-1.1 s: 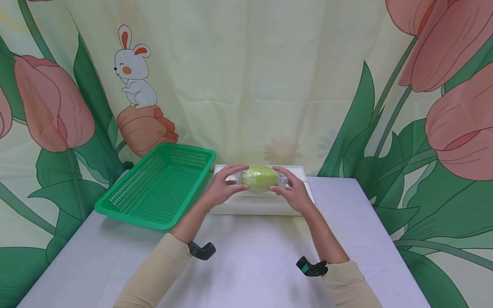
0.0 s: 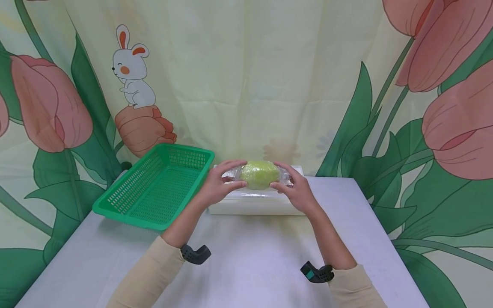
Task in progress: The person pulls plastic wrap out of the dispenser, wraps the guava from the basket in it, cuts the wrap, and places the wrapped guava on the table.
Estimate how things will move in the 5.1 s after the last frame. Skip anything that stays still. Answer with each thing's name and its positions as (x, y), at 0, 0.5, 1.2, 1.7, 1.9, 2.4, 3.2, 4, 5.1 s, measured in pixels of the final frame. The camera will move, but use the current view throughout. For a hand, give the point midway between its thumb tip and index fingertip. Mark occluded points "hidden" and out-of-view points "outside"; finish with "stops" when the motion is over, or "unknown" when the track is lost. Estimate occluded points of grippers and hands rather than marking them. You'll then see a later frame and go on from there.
green guava: (259, 175) (259, 173) (260, 172) (259, 179) (259, 184) (258, 207) (256, 231) (255, 230) (253, 234)
clear plastic wrap sheet: (259, 177) (259, 175) (260, 175) (259, 180) (259, 185) (258, 206) (255, 226) stops
left hand: (249, 173) (249, 172) (248, 171) (247, 176) (247, 183) (247, 206) (248, 230) (248, 229) (222, 198)
right hand: (275, 174) (275, 172) (276, 172) (276, 177) (276, 185) (273, 206) (267, 232) (266, 229) (298, 203)

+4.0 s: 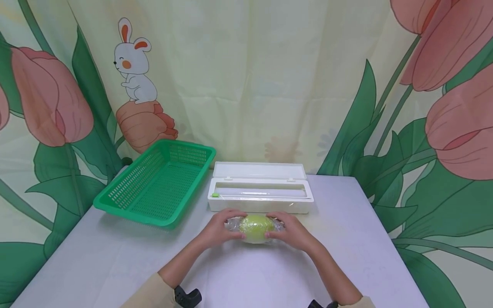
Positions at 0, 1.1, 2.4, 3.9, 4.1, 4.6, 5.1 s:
small green slide cutter: (215, 195) (215, 195) (218, 196) (237, 196) stops
left hand: (249, 227) (223, 195) (225, 198) (228, 194) (230, 195) stops
right hand: (267, 226) (300, 201) (304, 200) (305, 199) (301, 194) (279, 189) (263, 193)

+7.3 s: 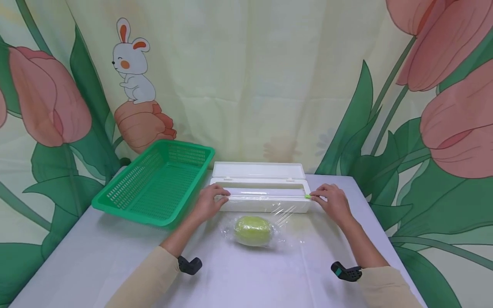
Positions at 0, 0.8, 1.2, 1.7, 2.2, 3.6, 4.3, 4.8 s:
green guava: (253, 231) (253, 231) (253, 231) (253, 231) (253, 231) (267, 214) (264, 214) (259, 215)
clear plastic wrap sheet: (257, 225) (257, 225) (257, 227) (257, 230) (257, 229) (261, 212) (262, 213) (259, 215)
left hand: (231, 198) (229, 200) (227, 205) (225, 222) (225, 226) (239, 205) (251, 207) (255, 194)

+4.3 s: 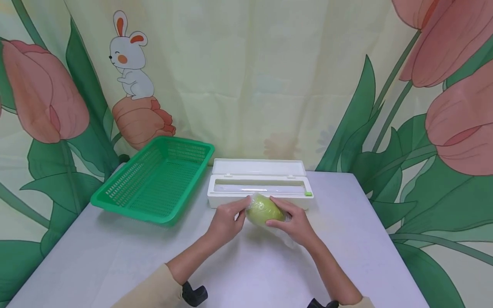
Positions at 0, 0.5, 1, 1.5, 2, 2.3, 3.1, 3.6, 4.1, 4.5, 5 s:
green guava: (264, 211) (259, 213) (260, 212) (259, 212) (259, 210) (257, 209) (246, 184) (263, 189) (256, 203) (253, 206) (253, 209)
clear plastic wrap sheet: (263, 210) (259, 213) (260, 212) (259, 212) (259, 210) (257, 209) (254, 179) (265, 179) (252, 193) (246, 197) (244, 203)
left hand: (252, 204) (256, 191) (264, 195) (260, 195) (256, 193) (260, 195) (244, 187) (253, 189) stops
right hand: (272, 210) (262, 212) (261, 213) (258, 213) (258, 211) (261, 210) (279, 192) (276, 184) (267, 191) (258, 201) (255, 204)

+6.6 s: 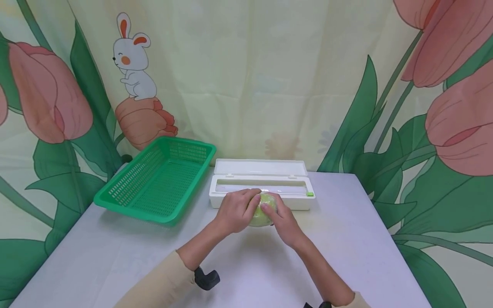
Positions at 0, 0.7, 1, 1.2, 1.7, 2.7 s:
green guava: (260, 210) (258, 208) (257, 211) (256, 211) (261, 209) (256, 219)
clear plastic wrap sheet: (260, 210) (258, 208) (257, 211) (256, 211) (259, 209) (255, 219)
left hand: (264, 195) (253, 192) (253, 195) (253, 196) (259, 204) (253, 216)
right hand: (263, 200) (270, 192) (269, 195) (268, 197) (274, 193) (267, 217)

